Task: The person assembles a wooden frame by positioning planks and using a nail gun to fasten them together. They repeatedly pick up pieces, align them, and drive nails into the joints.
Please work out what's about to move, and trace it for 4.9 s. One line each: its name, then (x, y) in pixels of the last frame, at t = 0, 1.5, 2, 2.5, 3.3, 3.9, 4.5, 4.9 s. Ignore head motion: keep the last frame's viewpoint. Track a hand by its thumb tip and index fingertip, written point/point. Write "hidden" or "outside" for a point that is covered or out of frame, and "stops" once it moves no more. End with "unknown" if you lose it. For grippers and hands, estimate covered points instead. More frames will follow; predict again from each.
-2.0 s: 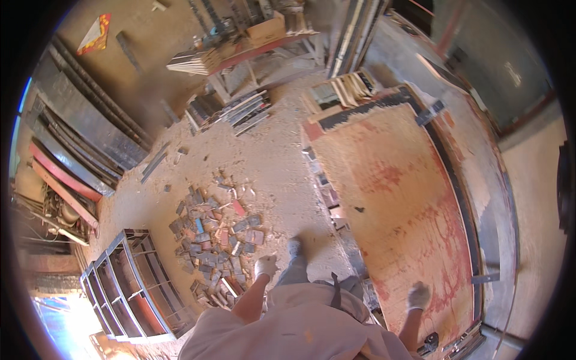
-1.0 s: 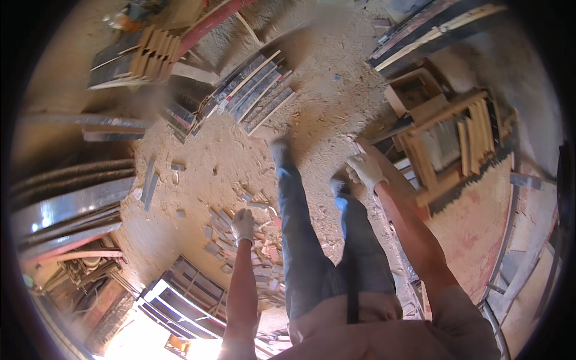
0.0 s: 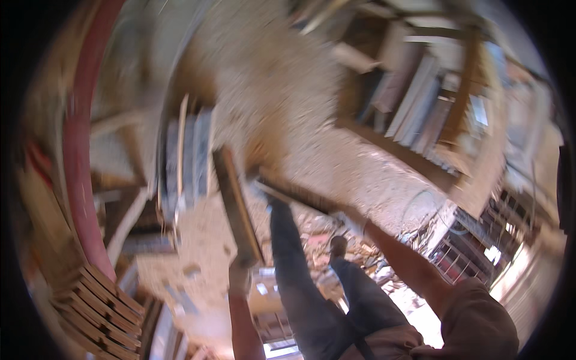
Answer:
short dark wooden plank: (297, 193) (448, 285) (466, 281) (498, 246) (512, 228) (506, 227) stops
short dark wooden plank: (237, 205) (491, 172) stops
long scuffed black plank: hidden hidden hidden hidden (538, 215) (520, 212) stops
left hand: (252, 257)/(249, 251) (473, 221)/(481, 211) (476, 222)/(479, 208) (489, 244)/(496, 240) (533, 220)/(535, 211) (507, 226)/(510, 222) (502, 228)/(506, 222) (501, 226)/(506, 222)
right hand: (331, 214)/(329, 218) (446, 298)/(445, 298) (465, 290)/(464, 289) (495, 253)/(493, 252) (506, 227)/(511, 220) (501, 228)/(505, 219) (500, 225)/(504, 219) (500, 223)/(505, 217)

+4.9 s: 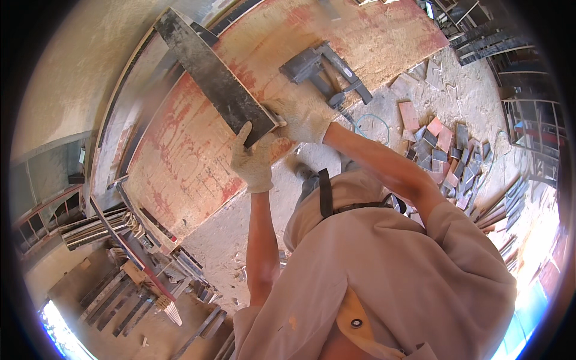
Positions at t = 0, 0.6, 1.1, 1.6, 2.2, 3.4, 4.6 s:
black pneumatic nail gun: (321, 71) (321, 71) (321, 71) (321, 71) (321, 72) (314, 129) (310, 117)
long scuffed black plank: (214, 76) (222, 69) (227, 64) (225, 63) (218, 63) (191, 110) (195, 111)
left hand: (266, 137)/(248, 125) (267, 140)/(247, 129) (265, 142)/(246, 130) (264, 148)/(248, 136) (272, 151)/(254, 141) (286, 129)/(270, 119) (285, 135)/(273, 119)
right hand: (269, 132)/(259, 107) (269, 139)/(258, 109) (269, 141)/(260, 110) (282, 135)/(271, 106) (313, 81)/(330, 67) (324, 168)/(325, 164) (317, 157)/(322, 161)

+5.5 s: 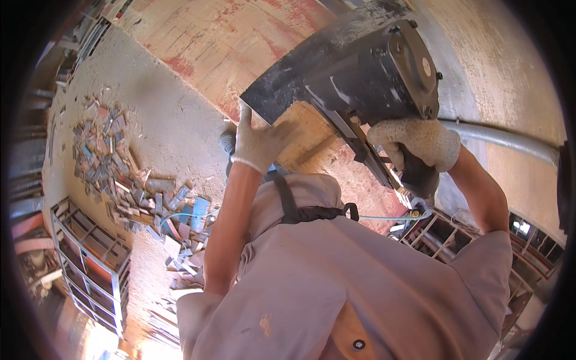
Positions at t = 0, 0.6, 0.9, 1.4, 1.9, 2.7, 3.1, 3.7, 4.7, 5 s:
black pneumatic nail gun: (378, 99) (368, 96) (367, 90) (362, 93) (395, 88) (450, 19) (445, 8) (452, 9) (461, 27) (419, 109)
long scuffed black plank: (311, 58) (302, 61) (299, 64) (296, 65) (313, 52) (343, 45) (349, 44) (348, 43) (344, 47) (340, 61)
left hand: (248, 104)/(283, 108) (246, 99)/(268, 90) (250, 100)/(269, 90) (254, 97)/(266, 88) (255, 105)/(278, 104) (375, 15)/(365, 20) (374, 23)/(368, 24) (373, 21)/(366, 22) (375, 22)/(365, 21) (380, 17)/(374, 21)
right hand: (373, 136)/(381, 148) (380, 138)/(376, 139) (387, 138)/(381, 140) (392, 150)/(398, 147) (399, 133)/(414, 144) (433, 31)/(433, 36) (428, 20)/(435, 27) (439, 27)/(436, 30) (439, 55)/(442, 62) (393, 133)/(394, 131)

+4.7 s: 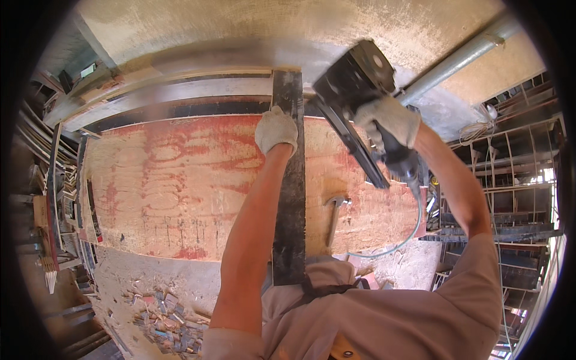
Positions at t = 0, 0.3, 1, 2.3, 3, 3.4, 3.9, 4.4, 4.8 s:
short dark wooden plank: (94, 211) (94, 211) (94, 211) (94, 211) (91, 230) (94, 221) (99, 221) (100, 221) (96, 226)
black pneumatic nail gun: (360, 94) (378, 190) (262, 266) (145, 212) stops
long scuffed black plank: (291, 180) (296, 191) (292, 182) stops
long smooth black plank: (53, 175) (53, 175) (53, 175) (59, 196) (54, 194) (58, 198) (60, 198) (61, 198) (60, 204)
left hand: (285, 113)/(277, 116) (284, 106)/(283, 110) (169, 302)/(173, 303) (76, 260)/(71, 243) (69, 249)/(63, 232) (70, 243)/(64, 225) (70, 243)/(66, 225) (70, 243)/(65, 224) (67, 246)/(62, 226)
right hand: (359, 121)/(366, 127) (373, 203)/(372, 196) (282, 271)/(286, 270) (87, 244)/(90, 250) (66, 234)/(72, 233) (67, 237)/(72, 235) (67, 238)/(72, 236) stops

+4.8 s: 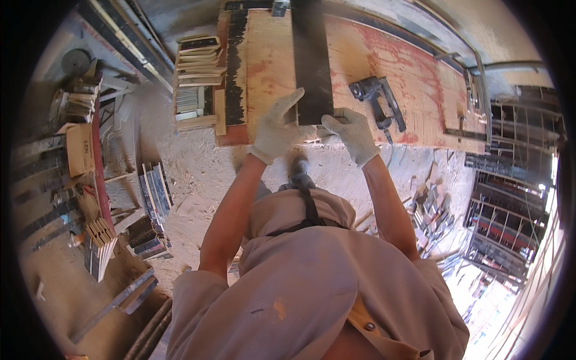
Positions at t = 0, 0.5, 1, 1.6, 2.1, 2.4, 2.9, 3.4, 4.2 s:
black pneumatic nail gun: (377, 100) (377, 100) (370, 95) (386, 134) (388, 157) (380, 152) (380, 149) (372, 147) (392, 131)
long smooth black plank: (311, 56) (302, 65) (286, 53) (311, 69) (315, 63) (316, 65) (318, 67) (318, 66) (325, 64)
left hand: (316, 129)/(302, 93) (306, 132)/(300, 103) (293, 142)/(284, 113) (313, 138)/(305, 107) (309, 134)/(310, 106) (312, 134)/(311, 106) (314, 134)/(313, 107) (311, 135)/(314, 108) (309, 121)/(310, 108)
right hand: (325, 117)/(324, 118) (323, 118)/(320, 121) (362, 110)/(378, 98) (380, 141)/(378, 142) (418, 217)/(378, 191) (401, 208)/(361, 189) (410, 199)/(367, 184) (384, 198)/(360, 188) (403, 162)/(387, 151)

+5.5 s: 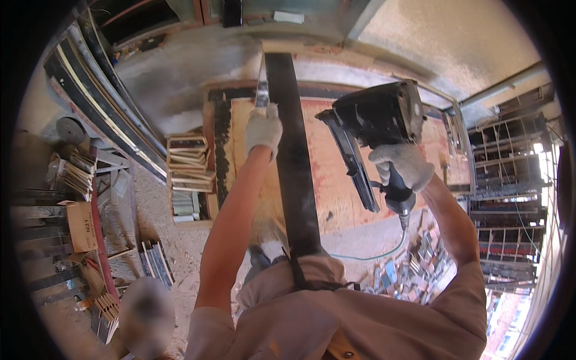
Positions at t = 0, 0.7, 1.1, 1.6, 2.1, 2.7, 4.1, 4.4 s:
black pneumatic nail gun: (376, 130) (318, 45) (327, 47) (325, 57) (345, 79) (345, 304) (438, 174) (438, 171)
long smooth black plank: (295, 153) (292, 131) (289, 135) (291, 129) (290, 130) (319, 162) (361, 158) (361, 158)
left hand: (272, 109)/(266, 114) (273, 87)/(272, 95) (273, 86)/(269, 93) (268, 83)/(263, 91) (269, 80)/(259, 96) (252, 76)/(244, 90) (378, 185)/(371, 186) (393, 113)/(380, 121)
right hand: (376, 159)/(375, 162) (319, 62)/(319, 62) (329, 64)/(337, 67) (332, 79)/(337, 81) (348, 106)/(352, 110) (336, 312)/(336, 313) (436, 173)/(443, 176) (431, 171)/(441, 172)

